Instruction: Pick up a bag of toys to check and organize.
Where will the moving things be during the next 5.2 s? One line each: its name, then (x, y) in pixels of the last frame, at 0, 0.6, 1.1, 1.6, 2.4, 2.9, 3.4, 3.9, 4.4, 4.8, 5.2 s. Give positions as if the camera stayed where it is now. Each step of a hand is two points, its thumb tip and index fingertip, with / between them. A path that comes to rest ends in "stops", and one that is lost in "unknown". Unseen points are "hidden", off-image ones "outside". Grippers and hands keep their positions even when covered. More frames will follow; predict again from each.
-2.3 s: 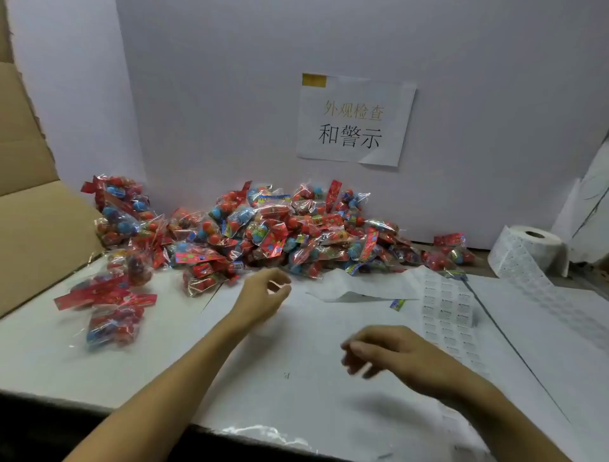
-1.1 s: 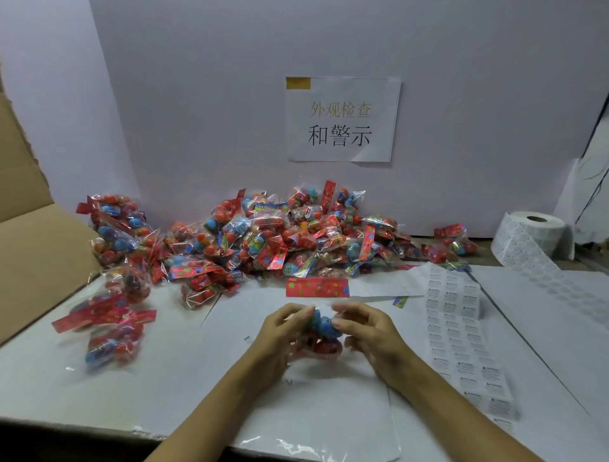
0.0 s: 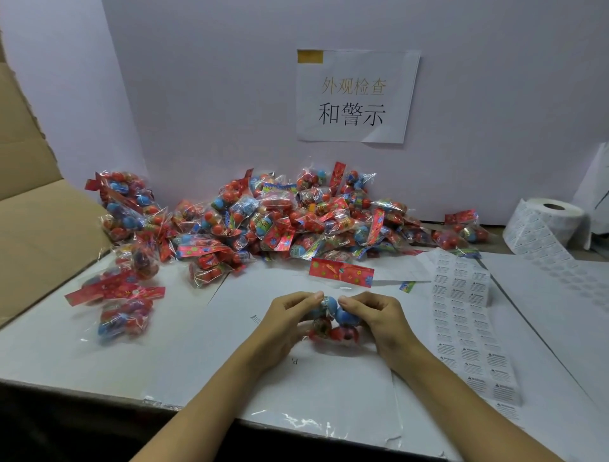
clear bag of toy eggs with red header: (336, 307) (333, 298) (325, 294) (328, 291) (330, 300) (337, 292) (332, 279) (329, 276) (324, 272) (324, 264) (354, 280)
left hand: (325, 292)/(334, 302) (321, 295)/(328, 297) (325, 300)/(317, 297) (308, 289)/(302, 291) (319, 299)/(309, 297) (338, 315)/(329, 299) (331, 310)/(323, 290) (327, 312)/(327, 300) (315, 305)/(311, 298) (310, 297)/(315, 290) (336, 325)/(336, 304)
right hand: (340, 300)/(339, 309) (344, 293)/(339, 294) (332, 298)/(336, 310) (335, 307)/(334, 289) (343, 289)/(335, 297) (352, 280)/(342, 290) (329, 304)/(331, 317) (330, 312)/(330, 317) (340, 307)/(343, 312) (352, 291)/(346, 299) (334, 303)/(334, 290)

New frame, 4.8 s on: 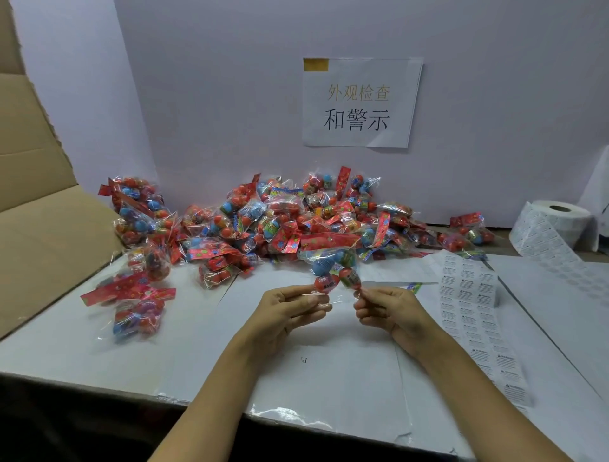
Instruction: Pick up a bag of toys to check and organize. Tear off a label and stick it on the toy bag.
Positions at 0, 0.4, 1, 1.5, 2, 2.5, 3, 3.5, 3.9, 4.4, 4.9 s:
clear bag of toy eggs with red header: (332, 265) (362, 280) (352, 287) (341, 277) (335, 276) (277, 263) (350, 295) (337, 306) (333, 310) stops
white strip of warning labels: (474, 328) (474, 328) (474, 328) (474, 328) (474, 328) (474, 328) (474, 328) (474, 328) (474, 328) (474, 328) (450, 327)
left hand: (318, 297)/(323, 290) (344, 324)/(344, 303) (345, 323)/(339, 319) (335, 310)/(331, 304) (329, 307)/(328, 311) (275, 278)/(278, 279) (337, 325)/(329, 316) (338, 293)/(326, 300) (333, 290)/(330, 298) (335, 281)/(330, 286) (432, 345)/(416, 335)
right hand: (360, 291)/(353, 299) (342, 302)/(342, 290) (345, 295)/(335, 293) (331, 308)/(334, 316) (342, 309)/(333, 314) (411, 279)/(400, 280) (361, 275)/(346, 289) (336, 293)/(333, 298) (332, 295)/(333, 302) (466, 365)/(455, 325) (423, 277)/(423, 276)

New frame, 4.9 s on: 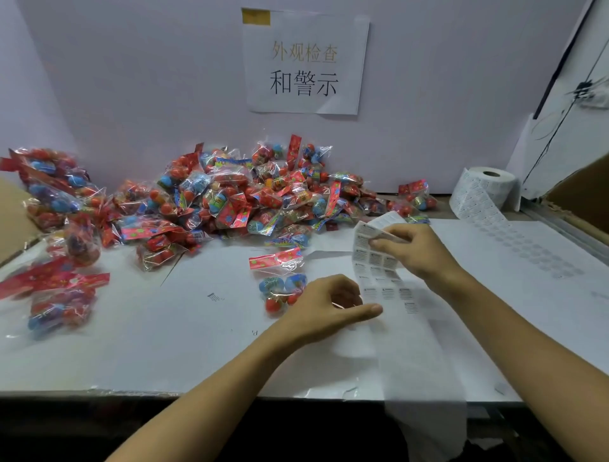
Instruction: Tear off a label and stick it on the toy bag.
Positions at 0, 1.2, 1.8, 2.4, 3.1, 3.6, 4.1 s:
white strip of warning labels: (387, 286) (374, 287) (373, 286) (399, 283) stops
small white warning label: hidden (384, 307) (436, 272) (335, 253) (300, 260) (301, 279) (298, 288)
left hand: (376, 305)/(363, 298) (377, 316)/(365, 272) (378, 322)/(364, 273) (307, 233)/(322, 264) (287, 260)/(291, 252) (297, 302)/(297, 273) (296, 304)/(295, 287)
right hand: (370, 242)/(370, 242) (379, 314)/(386, 313) (431, 261)/(436, 271) (344, 253)/(347, 255) (302, 258)/(305, 262) (302, 278)/(305, 282) (300, 285)/(304, 289)

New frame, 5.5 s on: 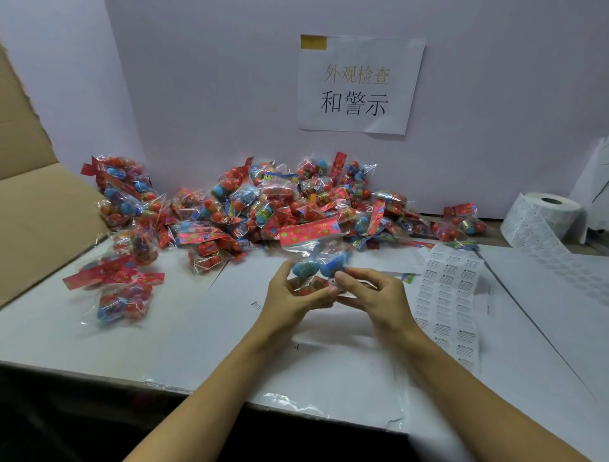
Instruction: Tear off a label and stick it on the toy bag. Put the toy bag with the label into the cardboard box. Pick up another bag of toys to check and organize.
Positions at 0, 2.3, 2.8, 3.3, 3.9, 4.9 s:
clear bag of toy eggs with red header: (207, 256) (207, 256) (207, 256) (207, 256) (234, 263) (327, 283)
left hand: (336, 291)/(318, 261) (378, 301)/(381, 302) (348, 283)/(346, 287) (256, 272)/(253, 274) (249, 279)/(239, 268) (324, 273)/(325, 271)
right hand: (337, 276)/(338, 269) outside (349, 282)/(337, 281) (340, 291)/(338, 292) (339, 290)/(337, 291) (352, 266)/(342, 284)

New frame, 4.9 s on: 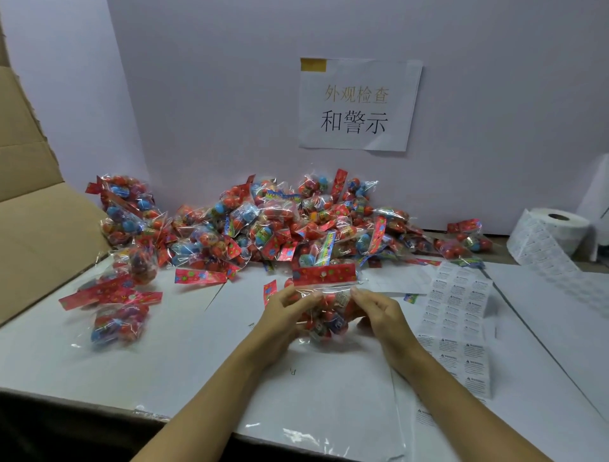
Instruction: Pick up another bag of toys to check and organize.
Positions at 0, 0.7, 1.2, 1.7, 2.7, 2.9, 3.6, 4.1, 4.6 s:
clear bag of toy eggs with red header: (325, 305) (333, 320) (344, 306) (329, 277) (345, 288) (350, 289) (341, 303) (342, 298) (336, 279)
left hand: (323, 294)/(323, 292) (328, 303)/(329, 306) (334, 303)/(332, 306) (321, 298)/(321, 292) (327, 321)/(338, 307) (324, 309)/(322, 289) (327, 307)/(320, 295) (334, 310)/(331, 308) (332, 314)/(328, 308)
right hand: (351, 287)/(341, 305) (340, 309)/(335, 308) (352, 294)/(347, 300) (350, 295)/(346, 285) (334, 312)/(337, 289) (348, 303)/(346, 295) (350, 289)/(342, 306) (354, 282)/(340, 295) (331, 303)/(331, 314)

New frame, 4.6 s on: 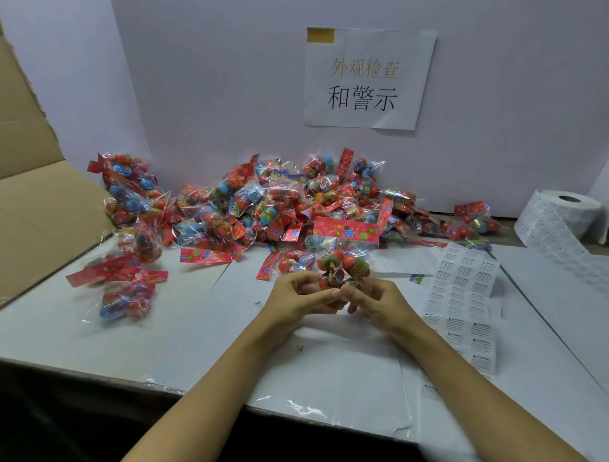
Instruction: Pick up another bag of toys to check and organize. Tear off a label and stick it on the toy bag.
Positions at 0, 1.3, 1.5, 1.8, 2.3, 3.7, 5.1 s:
clear bag of toy eggs with red header: (344, 257) (343, 249) (343, 246) (343, 240) (341, 281) (342, 300) (342, 300)
white strip of warning labels: (462, 309) (462, 309) (462, 309) (462, 309) (462, 309) (462, 309) (462, 331)
left hand: (339, 291)/(335, 287) (327, 277)/(331, 278) (322, 267)/(331, 271) (316, 269)/(328, 270) (335, 275)/(335, 285) (413, 391)/(435, 378) (421, 357)/(424, 338)
right hand: (339, 280)/(338, 292) (356, 278)/(354, 289) (361, 268)/(350, 280) (368, 264)/(349, 276) (353, 269)/(343, 279) (425, 232)/(398, 232) (447, 262)/(445, 230)

